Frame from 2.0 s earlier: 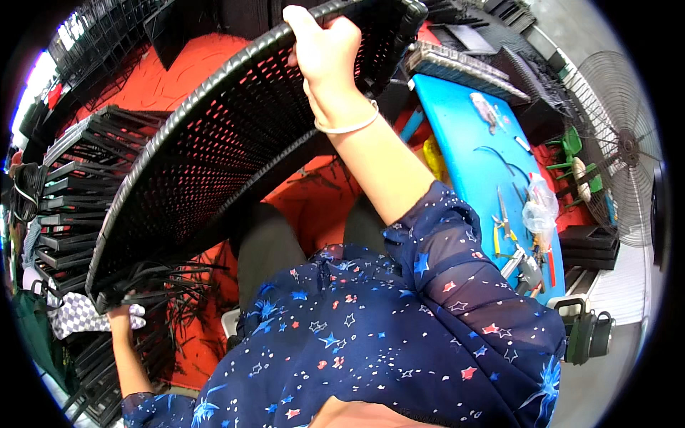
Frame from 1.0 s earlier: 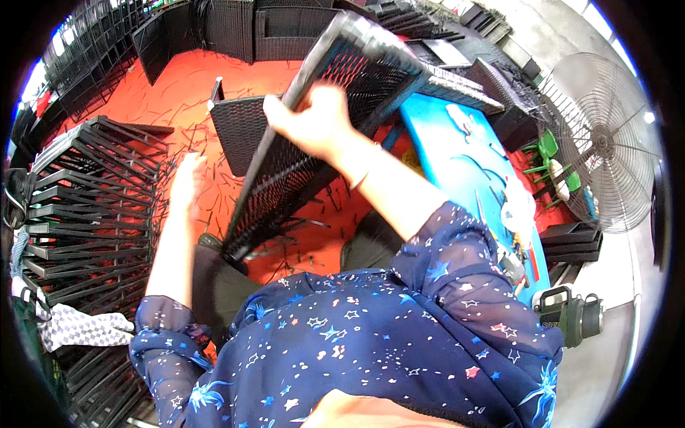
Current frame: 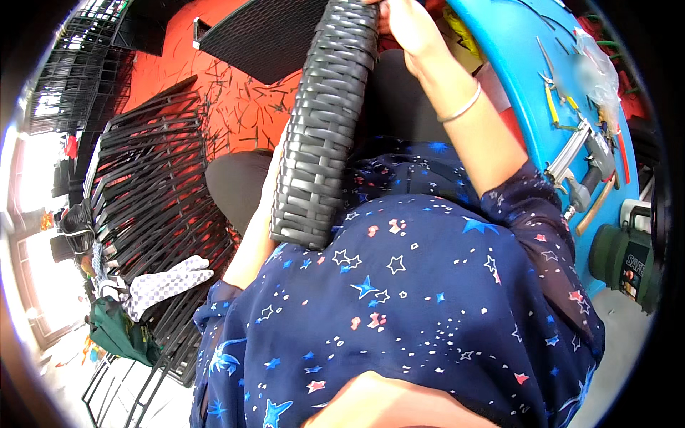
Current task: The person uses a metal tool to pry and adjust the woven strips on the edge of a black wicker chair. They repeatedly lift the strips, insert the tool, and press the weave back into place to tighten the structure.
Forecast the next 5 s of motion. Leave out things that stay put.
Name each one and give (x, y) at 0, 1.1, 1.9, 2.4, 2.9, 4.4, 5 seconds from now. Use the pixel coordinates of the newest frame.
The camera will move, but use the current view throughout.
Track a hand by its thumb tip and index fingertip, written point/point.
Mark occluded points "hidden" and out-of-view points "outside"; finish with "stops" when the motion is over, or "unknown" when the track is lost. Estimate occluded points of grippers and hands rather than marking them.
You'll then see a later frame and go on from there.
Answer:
black woven wicker chair panel: (326, 118) (283, 131) (250, 126) (244, 132) (245, 126) (247, 97) (278, 92)
left hand: (286, 141)/(306, 124) (224, 168)/(257, 140) (219, 114)/(219, 96) (207, 118)/(204, 104) (206, 117)/(206, 103) (219, 124)/(212, 79) (243, 99)/(245, 61)
right hand: outside/(363, 6) outside (287, 110)/(284, 94) (280, 116)/(277, 104) (281, 115)/(278, 108) (279, 29)/(223, 74) (297, 58)/(266, 72)

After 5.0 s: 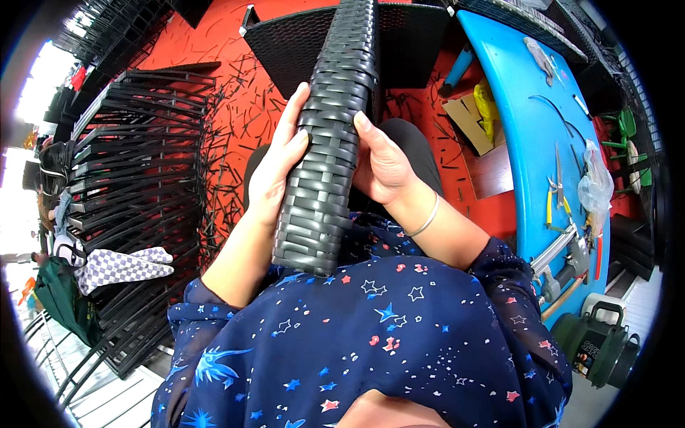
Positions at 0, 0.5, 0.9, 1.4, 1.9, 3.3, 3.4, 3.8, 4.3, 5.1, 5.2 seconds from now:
black woven wicker chair panel: (330, 139) (333, 148) (322, 138) (324, 131) (325, 143) (313, 135) (304, 138) (297, 138) (300, 132) (304, 126) (305, 127)
left hand: (300, 134)/(306, 92) (330, 90)/(314, 63) (317, 86)/(312, 64) (312, 84)/(308, 62) (333, 73)/(331, 38) (307, 57)/(308, 37) (296, 57)/(298, 37) (285, 60)/(291, 41) (293, 65)/(292, 42) (295, 83)/(303, 54) (297, 83)/(306, 54)
right hand: (361, 115)/(323, 113) (350, 107)/(332, 108) (348, 98)/(309, 107) (344, 113)/(321, 119) (336, 105)/(323, 117) (338, 89)/(308, 115) (353, 73)/(312, 95) (329, 60)/(297, 85) (332, 57)/(320, 75) (328, 60)/(313, 75) (329, 58)/(314, 72)

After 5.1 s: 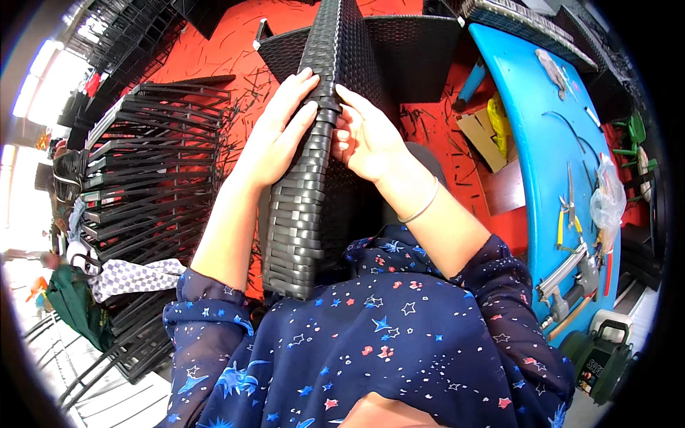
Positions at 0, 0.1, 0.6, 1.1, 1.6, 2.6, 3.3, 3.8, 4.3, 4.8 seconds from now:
black woven wicker chair panel: (319, 150) (319, 150) (337, 144) (391, 147) (390, 150) (364, 144) (358, 141) (348, 139) (349, 137) (347, 143)
left hand: (310, 109)/(316, 80) (311, 108)/(318, 79) (325, 99)/(332, 74) (394, 95)/(399, 61) (393, 73)/(374, 62) (368, 71)/(377, 65) (377, 79)/(357, 65) (358, 78)/(367, 92) stops
right hand: (340, 85)/(326, 101) (340, 83)/(327, 97) (359, 87)/(337, 91) (425, 90)/(404, 89) (416, 86)/(399, 87) (411, 99)/(376, 95) (395, 86)/(378, 91) (398, 83)/(364, 94) (390, 113)/(356, 107) (386, 109)/(364, 110)

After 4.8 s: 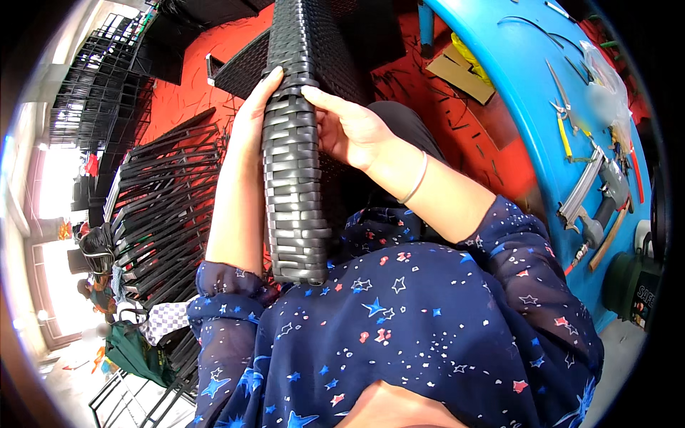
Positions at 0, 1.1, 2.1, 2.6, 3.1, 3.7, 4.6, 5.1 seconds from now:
black woven wicker chair panel: (294, 134) (344, 155) (308, 151) (330, 114) (341, 117) (338, 131) (343, 125) (336, 140)
slim metal prying tool: (557, 83) (557, 83) (557, 83) (557, 83) (557, 83) (557, 83) (565, 104) (471, 38)
left hand: (275, 74)/(297, 84) (250, 125)/(244, 98) (279, 195)/(292, 155) (303, 144)/(303, 113) (324, 152)/(314, 110) (323, 144)/(312, 126) (278, 167)/(282, 151) (290, 142)/(294, 111)
right hand: (310, 89)/(294, 99) (322, 82)/(305, 95) (274, 106)/(272, 127) (299, 75)/(297, 91) (316, 70)/(306, 87) (312, 75)/(304, 90) (567, 114)/(574, 114) (480, 53)/(482, 46)

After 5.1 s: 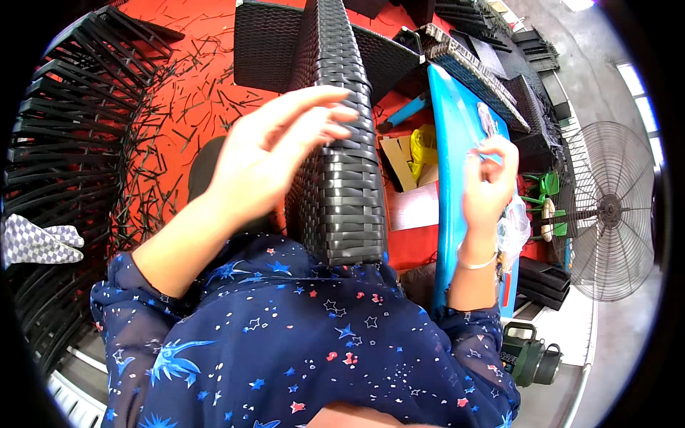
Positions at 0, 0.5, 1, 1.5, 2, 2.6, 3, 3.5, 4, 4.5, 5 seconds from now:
black woven wicker chair panel: (337, 150) (302, 102) (279, 131) (279, 141) (282, 143) (294, 124) (328, 127) (335, 133) (384, 150) (365, 139) (351, 149)
slim metal prying tool: (484, 152) (260, 100) (249, 87) (247, 109) (253, 104) (189, 73) outside (354, 21) outside outside outside
left hand: (322, 122)/(338, 96) (300, 139)/(304, 110) (254, 118)/(257, 95) (247, 142)/(252, 121) (254, 137)/(257, 116) (207, 97)/(215, 110) (316, 12)/(318, 14) (341, 30)/(323, 26) (367, 12)/(363, 19) outside outside
right hand: (470, 160)/(478, 158) (322, 156)/(329, 150) (289, 187)/(288, 149) (289, 192)/(286, 161) (291, 195)/(289, 164) (294, 200)/(293, 168) (308, 285)/(303, 247) (359, 265)/(390, 232) (411, 237)/(434, 215) (373, 234)/(387, 224) (383, 239)/(399, 233)

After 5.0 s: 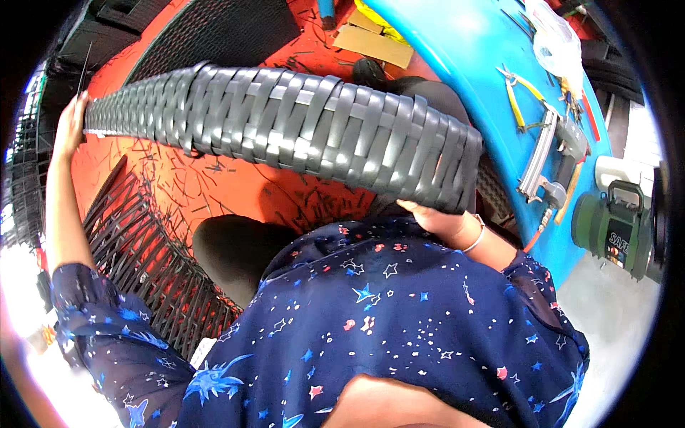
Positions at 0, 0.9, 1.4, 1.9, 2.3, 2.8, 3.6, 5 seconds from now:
black woven wicker chair panel: (294, 126) (257, 124) (270, 125) (267, 126) (246, 124) (244, 138) (243, 146) (248, 148)
slim metal prying tool: (84, 73) (131, 189) (222, 155) (230, 128) (217, 122) (236, 151) (226, 147) (230, 141)
left hand: (83, 99)/(89, 105) (133, 212)/(131, 211) (203, 184)/(198, 177) (219, 152)/(211, 151) (206, 148)/(200, 147) (225, 178)/(218, 176) (218, 181)/(210, 178) (222, 164)/(214, 177)
right hand: (380, 199)/(389, 184) (377, 19)/(385, 6) (377, 23)/(376, 18) (382, 23)/(375, 18) outside (221, 68)/(241, 71) (231, 75)/(234, 84) (222, 84)/(230, 81)

